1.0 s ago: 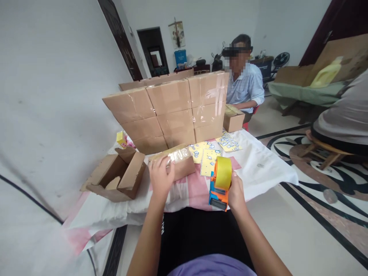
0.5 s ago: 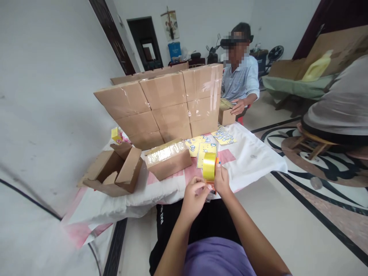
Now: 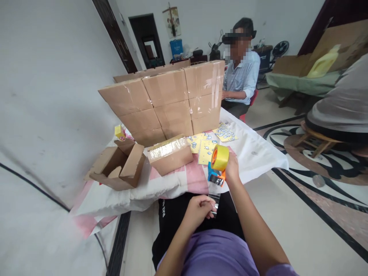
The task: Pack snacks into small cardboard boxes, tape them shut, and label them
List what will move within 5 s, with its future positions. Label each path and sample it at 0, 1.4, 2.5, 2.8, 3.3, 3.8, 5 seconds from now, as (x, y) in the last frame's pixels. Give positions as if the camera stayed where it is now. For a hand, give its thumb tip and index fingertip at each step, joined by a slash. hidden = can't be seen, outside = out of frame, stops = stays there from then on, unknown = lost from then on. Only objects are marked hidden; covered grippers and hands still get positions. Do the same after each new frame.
tape dispenser with yellow roll: hidden (247, 172) (224, 150) stops
strip of clear tape: (214, 201) (180, 182) (184, 179) (203, 141) (161, 143) (166, 129) (160, 142)
left hand: (217, 203)/(216, 206) (178, 178)/(179, 183) (185, 177)/(186, 174) (174, 173)/(174, 168) (156, 152)/(158, 146) stops

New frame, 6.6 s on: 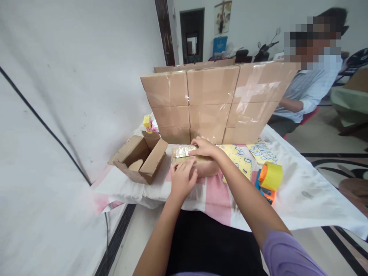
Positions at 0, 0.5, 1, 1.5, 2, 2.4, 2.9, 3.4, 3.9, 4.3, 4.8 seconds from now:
tape dispenser with yellow roll: (269, 182) (269, 182) (269, 182) (269, 182) (286, 181) (273, 181) (286, 174) (293, 179) stops
small taped cardboard box: (195, 160) (195, 162) (195, 165) (193, 170) (192, 171) (191, 170) (190, 171) (188, 172) (186, 174) (187, 173) (188, 172)
left hand: (195, 170)/(197, 160) (198, 169)/(198, 161) (181, 175)/(181, 165) (180, 182)/(168, 169) (180, 186)/(168, 174) stops
right hand: (189, 153)/(192, 147) (191, 147)/(191, 147) (209, 174)/(215, 146) (210, 189)/(220, 158) (262, 161)/(265, 156) (272, 172)/(287, 168) (275, 168)/(280, 163) (247, 160)/(246, 159) (258, 154)/(256, 153) (254, 150)/(256, 148) (256, 147)/(256, 145)

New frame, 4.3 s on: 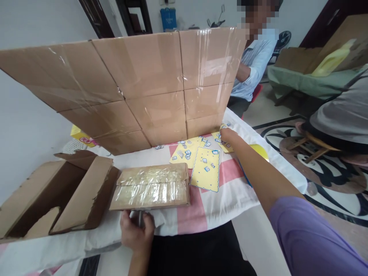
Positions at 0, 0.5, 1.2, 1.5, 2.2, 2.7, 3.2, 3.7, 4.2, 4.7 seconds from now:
small blue and white sticker: hidden (222, 130) (192, 244) (196, 260) (199, 243) (208, 247) (211, 240) (215, 243) (254, 220) (242, 230)
left hand: (146, 212)/(123, 206) (146, 211)/(124, 205) (183, 234)/(186, 230) (189, 250)/(192, 265) (195, 241)/(195, 256) (201, 240)/(203, 253) (202, 237)/(203, 250) (206, 239)/(207, 253) (230, 192)/(228, 203) (215, 156)/(215, 156)
right hand: (220, 137)/(221, 134) (220, 134)/(220, 132) (197, 243)/(194, 231) (201, 255)/(202, 248) (204, 255)/(199, 260) (213, 246)/(214, 263) (215, 239)/(220, 252) (227, 230)/(232, 244) (256, 218)/(262, 229) (245, 226)/(247, 233)

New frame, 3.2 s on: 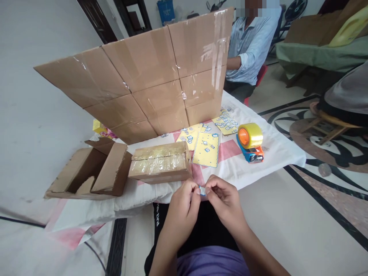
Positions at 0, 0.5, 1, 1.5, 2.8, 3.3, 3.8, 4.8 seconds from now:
small blue and white sticker: (202, 190) (207, 193) (240, 179) (233, 190) (213, 190) (218, 183) (208, 184) (187, 148)
left hand: (196, 189)/(198, 198) (199, 191)/(201, 201) (224, 163)/(223, 172) (214, 138)/(214, 138) (218, 139)/(215, 140) (224, 145)/(224, 150) (200, 184)/(200, 190) (132, 162)/(132, 153)
right hand: (205, 188)/(209, 196) (216, 185)/(219, 192) (242, 177)/(247, 185) (235, 187)/(237, 192) (217, 187)/(221, 192) (221, 181)/(220, 186) (208, 183)/(209, 182) (188, 149)/(186, 143)

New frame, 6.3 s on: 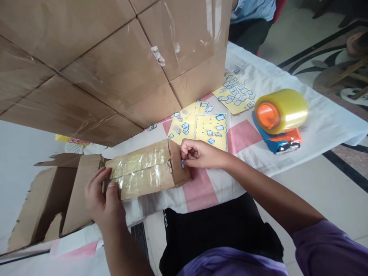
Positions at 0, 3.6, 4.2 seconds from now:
small taped cardboard box: (148, 169) (353, 19) (239, 12)
left hand: (114, 181)/(111, 169) (193, 163)/(196, 154) (192, 163)/(195, 154)
right hand: (186, 164)/(188, 157) (295, 78)/outside unknown

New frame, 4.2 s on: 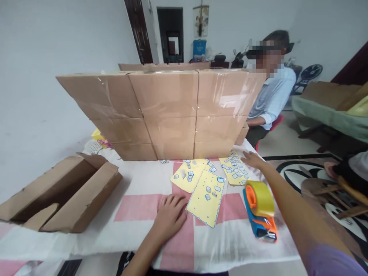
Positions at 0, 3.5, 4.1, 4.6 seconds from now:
small cardboard box with torn flaps: (63, 193) (117, 201) (123, 204) (128, 212)

